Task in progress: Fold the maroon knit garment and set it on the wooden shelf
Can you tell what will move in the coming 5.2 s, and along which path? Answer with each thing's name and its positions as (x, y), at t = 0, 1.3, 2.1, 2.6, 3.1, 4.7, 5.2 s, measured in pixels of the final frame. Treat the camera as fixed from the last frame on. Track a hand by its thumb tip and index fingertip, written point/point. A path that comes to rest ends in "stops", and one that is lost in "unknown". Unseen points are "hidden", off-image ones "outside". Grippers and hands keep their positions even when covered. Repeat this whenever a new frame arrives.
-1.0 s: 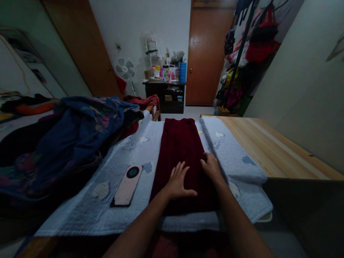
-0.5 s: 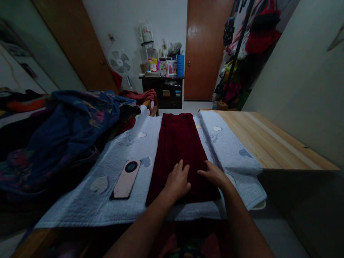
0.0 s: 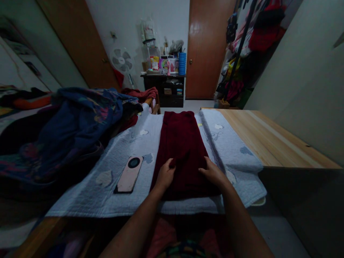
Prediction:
left hand: (176, 166)/(180, 161) (175, 167)/(175, 157) (178, 179)/(188, 165) (189, 153)/(192, 151) unknown
right hand: (200, 169)/(201, 156) (210, 147)/(207, 141) (209, 99)/(210, 91) (200, 80)/(202, 74) (203, 139)/(204, 128) (193, 126)/(197, 128) (191, 128)/(192, 126)

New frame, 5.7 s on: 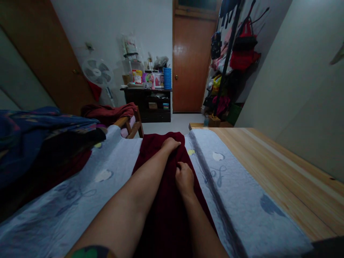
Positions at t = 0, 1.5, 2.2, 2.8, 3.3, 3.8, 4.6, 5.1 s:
maroon knit garment: (167, 188) (169, 187) (164, 193) (168, 188) (169, 185) (168, 184) (162, 190) (164, 204)
left hand: (180, 143)/(175, 144) (179, 149)/(176, 141) (176, 158)/(180, 152) (178, 150)/(183, 145) (180, 142)/(182, 142) (179, 139)/(180, 141) (178, 170)/(169, 159) (164, 163)/(163, 165)

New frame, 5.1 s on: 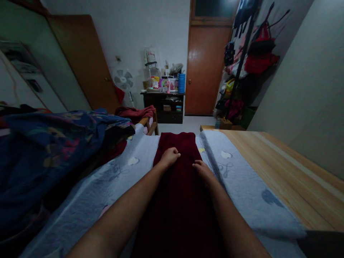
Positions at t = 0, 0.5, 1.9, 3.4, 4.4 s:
maroon knit garment: (179, 185) (180, 193) (180, 196) (175, 175) (174, 172)
left hand: (179, 155)/(178, 156) (179, 158)/(173, 160) (156, 184)/(159, 181) (160, 178)/(158, 170) (195, 209)/(202, 184)
right hand: (192, 164)/(192, 162) (191, 188)/(193, 175) (191, 166)/(193, 159) (177, 142)/(179, 139) (179, 139)/(179, 138)

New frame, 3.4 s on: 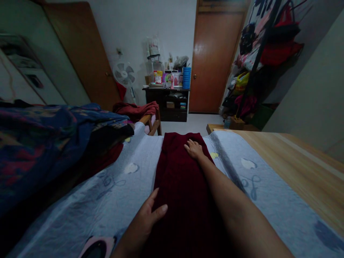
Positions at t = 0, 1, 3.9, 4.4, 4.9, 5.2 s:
maroon knit garment: (184, 191) (183, 187) (192, 199) (195, 209) (193, 212) (194, 218)
left hand: (166, 202)/(162, 185) outside/(225, 211) (194, 148)/(196, 149) (201, 169)/(207, 173) unknown
right hand: (184, 146)/(186, 142) (186, 142)/(186, 141) (211, 170)/(207, 166) (214, 165)/(208, 162) (207, 166)/(200, 164) (208, 171)/(200, 171)

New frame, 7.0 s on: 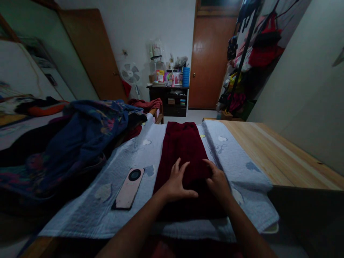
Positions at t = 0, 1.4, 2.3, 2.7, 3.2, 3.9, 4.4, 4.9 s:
maroon knit garment: (185, 163) (184, 166) (185, 159) (183, 160) (183, 155) (179, 153) stops
left hand: (193, 190)/(188, 163) (192, 146)/(194, 140) (191, 141)/(188, 136) stops
right hand: (208, 180)/(201, 160) (209, 197)/(196, 178) (205, 186)/(201, 185) (184, 184)/(181, 167) (195, 165)/(190, 164) (186, 126)/(186, 128) (187, 126)/(187, 126) (185, 130)/(183, 128)

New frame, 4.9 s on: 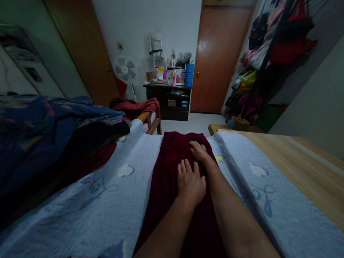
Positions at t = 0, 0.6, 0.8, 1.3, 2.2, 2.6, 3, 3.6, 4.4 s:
maroon knit garment: (182, 191) (182, 192) (182, 191) (183, 194) (182, 191) (184, 198) (183, 195) (184, 199) (189, 219)
right hand: (191, 148)/(188, 143) (190, 145)/(188, 140) (192, 144)/(188, 140) (198, 144)/(196, 141) (197, 143)/(196, 143) (205, 149)/(201, 147) (200, 156)/(203, 150) (206, 162)/(207, 155) (230, 240)/(220, 212)

